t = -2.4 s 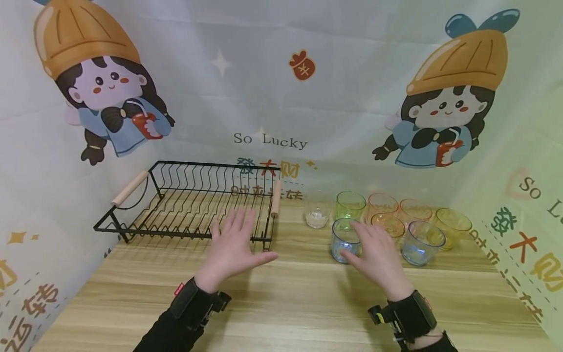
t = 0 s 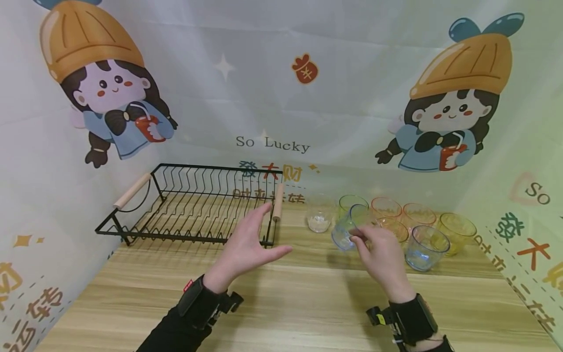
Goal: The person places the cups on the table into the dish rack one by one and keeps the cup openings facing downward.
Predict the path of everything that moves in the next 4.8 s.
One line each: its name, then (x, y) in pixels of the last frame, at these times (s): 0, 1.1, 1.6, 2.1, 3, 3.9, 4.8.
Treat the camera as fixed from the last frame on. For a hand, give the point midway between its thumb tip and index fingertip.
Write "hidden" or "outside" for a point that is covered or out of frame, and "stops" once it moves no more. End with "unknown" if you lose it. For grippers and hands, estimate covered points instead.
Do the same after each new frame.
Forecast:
blue glass cup: (350, 228) (339, 214) (327, 216) (318, 219) (312, 223) (303, 220) (278, 216)
left hand: (275, 220) (286, 218) (290, 218) (293, 218) (294, 220) (287, 217) (264, 214)
right hand: (339, 232) (337, 229) (328, 230) (322, 232) (316, 228) (322, 224) (336, 232)

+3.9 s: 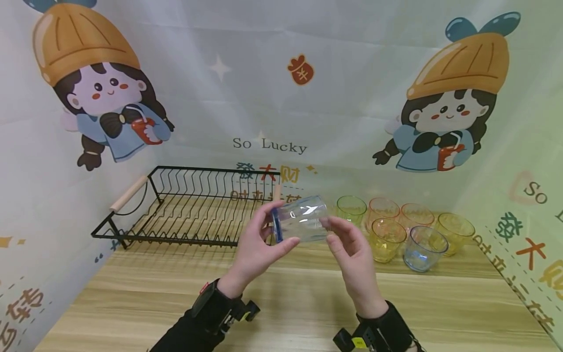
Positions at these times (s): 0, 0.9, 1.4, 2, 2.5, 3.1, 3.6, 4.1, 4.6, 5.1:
blue glass cup: (300, 220) (275, 216) (252, 214) (233, 208) (215, 201) (201, 190) (197, 185) (186, 180) (179, 181) (178, 183)
left hand: (284, 217) (261, 215) (242, 209) (226, 201) (210, 191) (197, 180) (191, 175) (183, 169) (177, 175) (177, 179)
right hand: (319, 224) (333, 232) (339, 233) (346, 235) (346, 237) (350, 239) (353, 240) (358, 239) stops

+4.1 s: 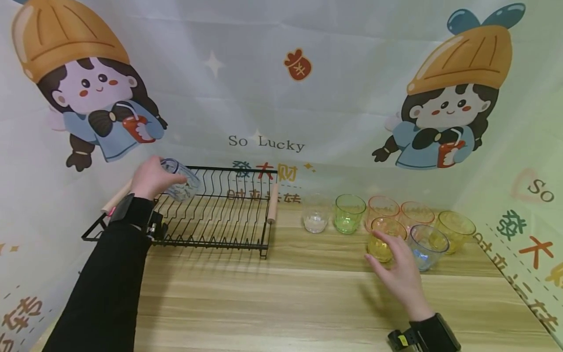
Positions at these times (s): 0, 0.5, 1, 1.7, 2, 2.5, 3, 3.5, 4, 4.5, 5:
left hand: (177, 168) (171, 175) (171, 179) (177, 183) (179, 185) (176, 184) (176, 181) (178, 177) (180, 179) (183, 179) (189, 175)
right hand: (358, 240) (357, 239) (359, 240) (361, 237) (362, 234) (364, 236) (367, 236) stops

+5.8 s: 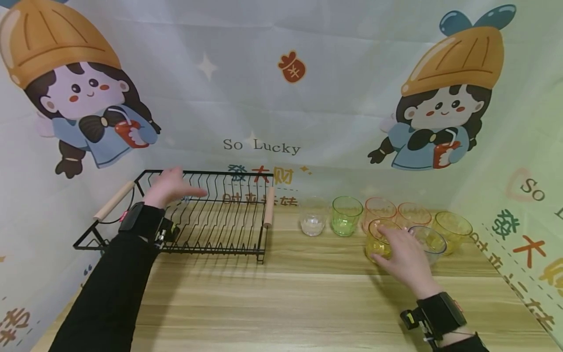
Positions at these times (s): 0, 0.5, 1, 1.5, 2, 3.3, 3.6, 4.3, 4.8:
yellow glass cup: (384, 242) (384, 242) (383, 241) (380, 243) (375, 243) (357, 235) (351, 229) (341, 223) (332, 220)
left hand: (195, 178) (200, 183) (205, 188) (216, 192) (226, 195) (251, 207) (256, 209) (268, 212) (278, 216)
right hand: (361, 236) (359, 239) (363, 241) (361, 243) (358, 243) (344, 237) (342, 233) (336, 228) (329, 225)

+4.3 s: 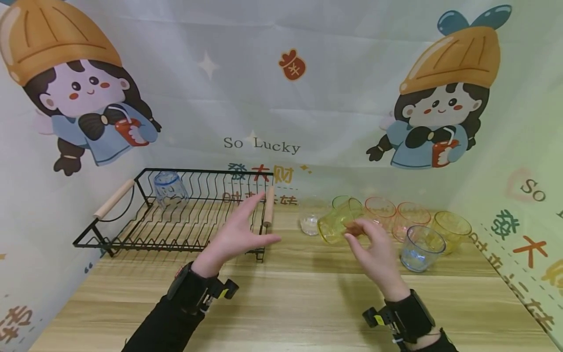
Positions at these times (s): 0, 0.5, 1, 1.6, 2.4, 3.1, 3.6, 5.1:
yellow glass cup: (340, 222) (331, 219) (322, 219) (317, 218) (316, 218) (305, 213) (291, 210) (258, 203)
left hand: (267, 210) (277, 215) (285, 215) (292, 214) (296, 214) (285, 209) (275, 206) (246, 197)
right hand: (335, 228) (328, 224) (323, 224) (320, 223) (317, 224) (325, 223) (332, 223) (355, 229)

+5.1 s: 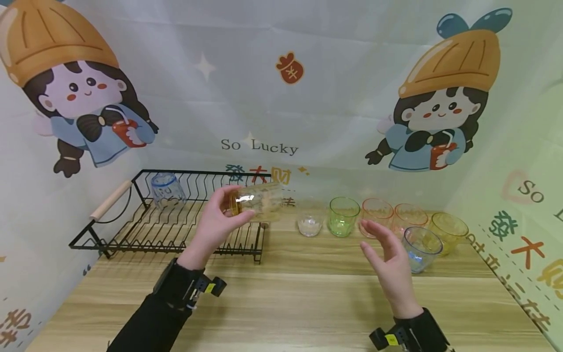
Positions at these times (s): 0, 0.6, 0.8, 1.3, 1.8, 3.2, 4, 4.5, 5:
yellow glass cup: (256, 203) (239, 198) (234, 197) (228, 198) (221, 195) (202, 184) (199, 190) (198, 194) (197, 194)
left hand: (243, 198) (230, 193) (227, 192) (221, 190) (215, 187) (199, 174) (197, 183) (199, 189) (199, 191)
right hand: (352, 230) (358, 230) (361, 231) (363, 235) (361, 239) (364, 241) (366, 242) stops

